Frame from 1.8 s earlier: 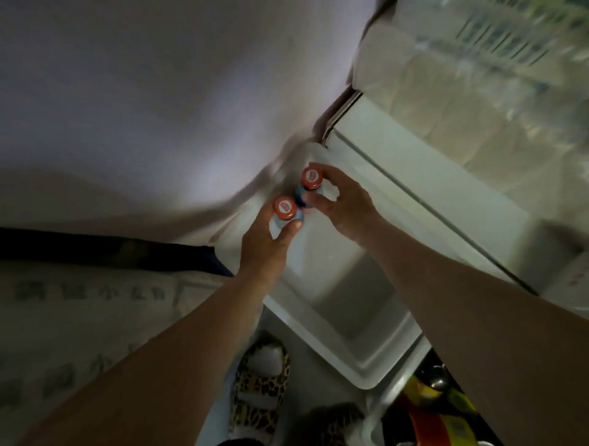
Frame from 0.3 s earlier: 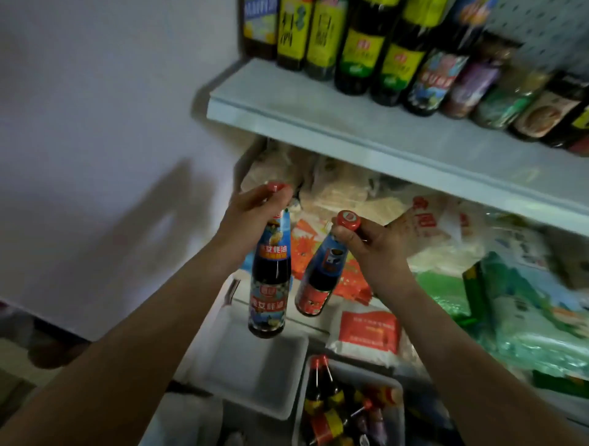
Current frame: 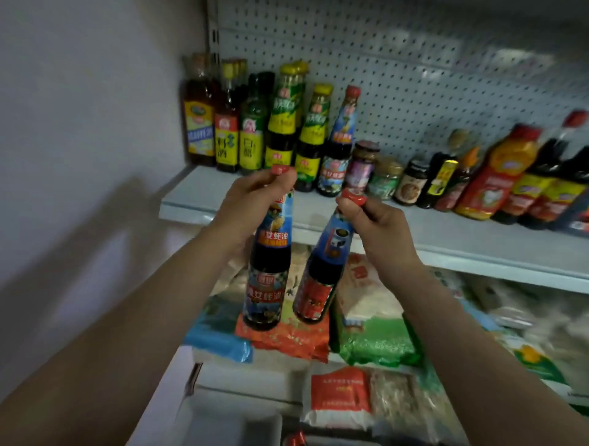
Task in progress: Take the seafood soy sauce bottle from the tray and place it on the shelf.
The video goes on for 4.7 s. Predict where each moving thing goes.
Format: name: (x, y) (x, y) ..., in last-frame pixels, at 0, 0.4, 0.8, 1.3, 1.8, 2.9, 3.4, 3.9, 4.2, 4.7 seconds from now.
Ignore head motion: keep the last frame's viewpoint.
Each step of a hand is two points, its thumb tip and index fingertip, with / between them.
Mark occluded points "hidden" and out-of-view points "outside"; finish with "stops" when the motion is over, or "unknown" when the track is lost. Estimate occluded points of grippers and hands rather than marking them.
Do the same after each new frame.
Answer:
dark sauce bottle with blue label and red cap: (270, 253) (385, 168) (360, 163) (346, 154) (345, 153) (349, 158) (349, 158) hidden hidden hidden
dark sauce bottle with blue label and red cap: (328, 259) (433, 178) (420, 171) (402, 167) (396, 172) (379, 174) (354, 170) (345, 168) (340, 168) (341, 167)
left hand: (294, 176)/(296, 183) (394, 88)/(388, 91) (376, 107)/(364, 105) (363, 104)/(356, 104) (364, 113)/(358, 108) (395, 154)/(410, 109) (372, 150)/(381, 104) (359, 144)/(370, 101) (350, 143)/(361, 100) (351, 139)/(360, 99)
right hand: (343, 203)/(336, 209) (456, 102)/(445, 105) (437, 116)/(431, 116) (416, 124)/(411, 129) (377, 208)/(392, 188) (366, 220)/(372, 199) (342, 213)/(350, 198) (336, 214)/(348, 204) (330, 212)/(343, 199) (332, 210)/(343, 198)

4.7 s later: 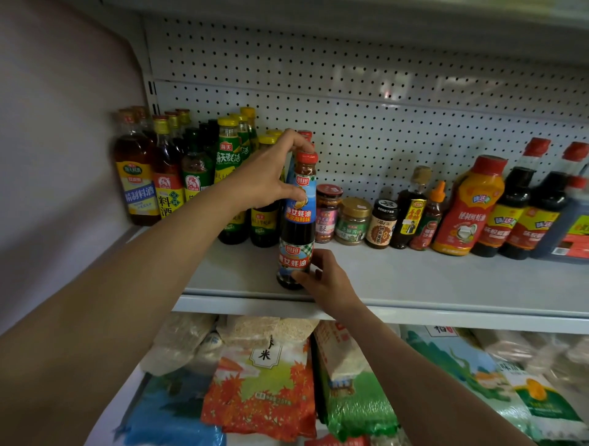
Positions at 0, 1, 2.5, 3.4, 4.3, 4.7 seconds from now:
dark sauce bottle with blue label and red cap: (298, 223) (299, 212) (297, 198) stops
left hand: (303, 195)/(308, 150) (304, 185)/(307, 143) (301, 176)/(302, 136) (301, 175)/(301, 132) (306, 235)/(279, 226) (305, 236)/(276, 224)
right hand: (295, 272)/(307, 253) (296, 258)/(306, 237) (295, 241)/(303, 224) (296, 240)/(304, 229) (335, 215)/(339, 209) (339, 181)/(343, 175)

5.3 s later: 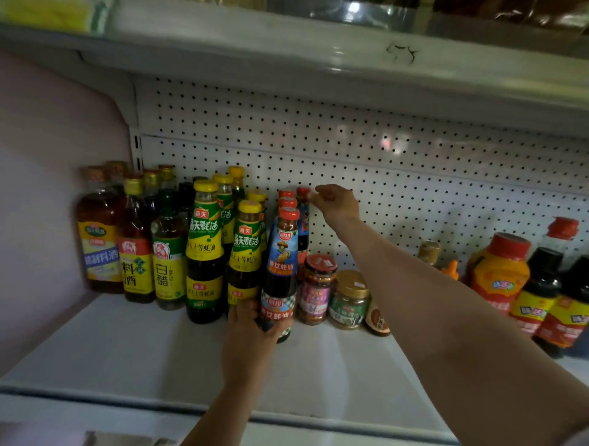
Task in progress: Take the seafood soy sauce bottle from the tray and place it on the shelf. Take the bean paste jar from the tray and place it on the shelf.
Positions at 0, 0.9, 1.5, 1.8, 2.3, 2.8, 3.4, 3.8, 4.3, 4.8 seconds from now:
left hand: (288, 320)/(259, 299) (287, 321)/(262, 297) (285, 320)/(257, 319) (284, 319)/(257, 321) (284, 315)/(260, 319) (279, 317)/(261, 316) (277, 313)/(260, 315) (278, 318)/(260, 319) outside/(271, 430) outside
right hand: (309, 193)/(317, 189) (312, 191)/(317, 190) (311, 191)/(320, 191) (310, 191)/(318, 190) (298, 177)/(305, 175) (317, 239)/(324, 237) (289, 305)/(291, 301) (314, 327)/(314, 326) outside/(401, 423) outside

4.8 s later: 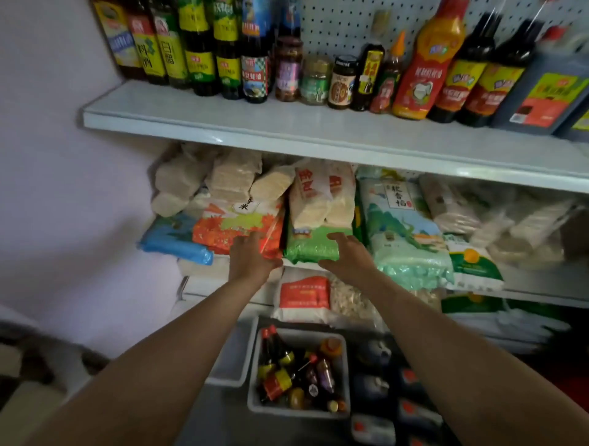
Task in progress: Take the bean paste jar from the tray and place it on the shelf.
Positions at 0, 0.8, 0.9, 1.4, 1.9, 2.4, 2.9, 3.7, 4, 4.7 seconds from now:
bean paste jar with purple label and red lid: (311, 379) (311, 379) (311, 379) (311, 379) (308, 371) (310, 374) (308, 374) (311, 349) (311, 313) (274, 117)
bean paste jar with purple label and red lid: (325, 375) (325, 375) (325, 375) (323, 373) (323, 374) (325, 374) (323, 373) (339, 356) (351, 318) (341, 132)
left hand: (286, 262)/(265, 237) (297, 373)/(287, 357) (302, 379)/(293, 366) (312, 375)/(303, 375) (316, 367)/(305, 369) (314, 360)/(304, 361) (315, 372)/(307, 365) (319, 338)/(313, 330) (317, 291)/(314, 290) (284, 76)/(283, 84)
right hand: (318, 262)/(329, 236) (333, 366)/(342, 372) (332, 371)/(339, 377) (325, 372)/(328, 374) (324, 369)/(326, 368) (321, 375)/(326, 370) (318, 378)/(325, 369) (333, 358)/(335, 353) (351, 322)/(345, 318) (332, 137)/(330, 137)

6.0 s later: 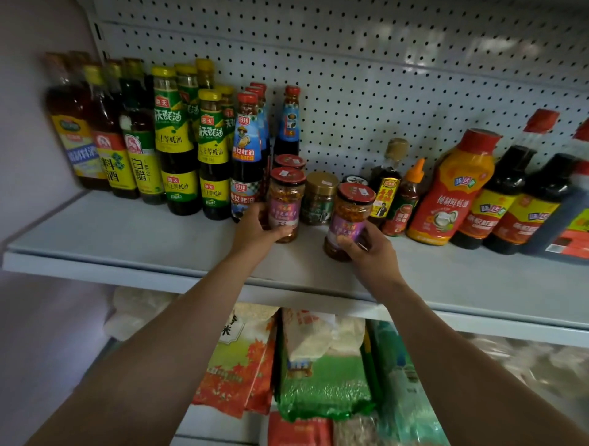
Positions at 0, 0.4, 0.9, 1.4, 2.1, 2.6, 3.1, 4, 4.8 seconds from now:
bean paste jar with purple label and red lid: (284, 205) (285, 202) (283, 199) (280, 183) (283, 186) (284, 179) stops
bean paste jar with purple label and red lid: (348, 222) (349, 221) (348, 222) (281, 222) (280, 216) (281, 206) (279, 207) (279, 203) (276, 202)
bean paste jar with purple label and red lid: (288, 181) (288, 181) (286, 180) (280, 174) (280, 174) (284, 169) (286, 169) (294, 172) (299, 171)
left hand: (291, 229)/(273, 209) (292, 222)/(275, 206) (287, 220)/(269, 208) (279, 215)/(279, 186) (279, 206)/(277, 180) (280, 196)/(278, 172) (277, 197)/(275, 173) (280, 194)/(276, 172) (272, 207)/(257, 175)
right hand: (338, 237)/(346, 222) (338, 237)/(348, 221) (338, 241)/(354, 223) (275, 243)/(293, 224) (278, 235)/(290, 217) (275, 222)/(290, 210) (274, 222)/(289, 210) (278, 221)/(283, 208) (291, 214)/(297, 207)

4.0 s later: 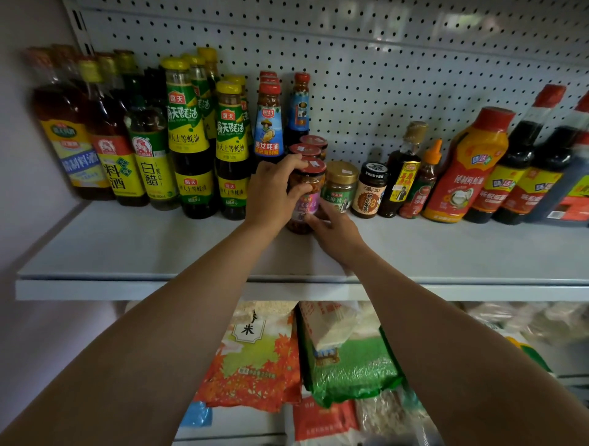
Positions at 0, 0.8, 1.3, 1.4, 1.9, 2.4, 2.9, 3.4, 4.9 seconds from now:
dark sauce bottle with blue label and red cap: (298, 125) (298, 125) (298, 125) (298, 125) (297, 130) (298, 130) (328, 43) (352, 82) (278, 173)
left hand: (308, 187)/(302, 165) (303, 202)/(284, 169) (303, 207)/(280, 197) (307, 207)/(281, 193) (312, 216)/(283, 202) (311, 216)/(281, 201) (312, 216)/(284, 202) (310, 211)/(283, 202) (274, 226)/(256, 209)
right hand: (306, 215)/(307, 201) (320, 206)/(323, 199) (329, 117)/(336, 115) (322, 102)/(330, 100) (297, 73)/(304, 79) (294, 81)/(299, 82) outside outside (278, 106)/(284, 97)

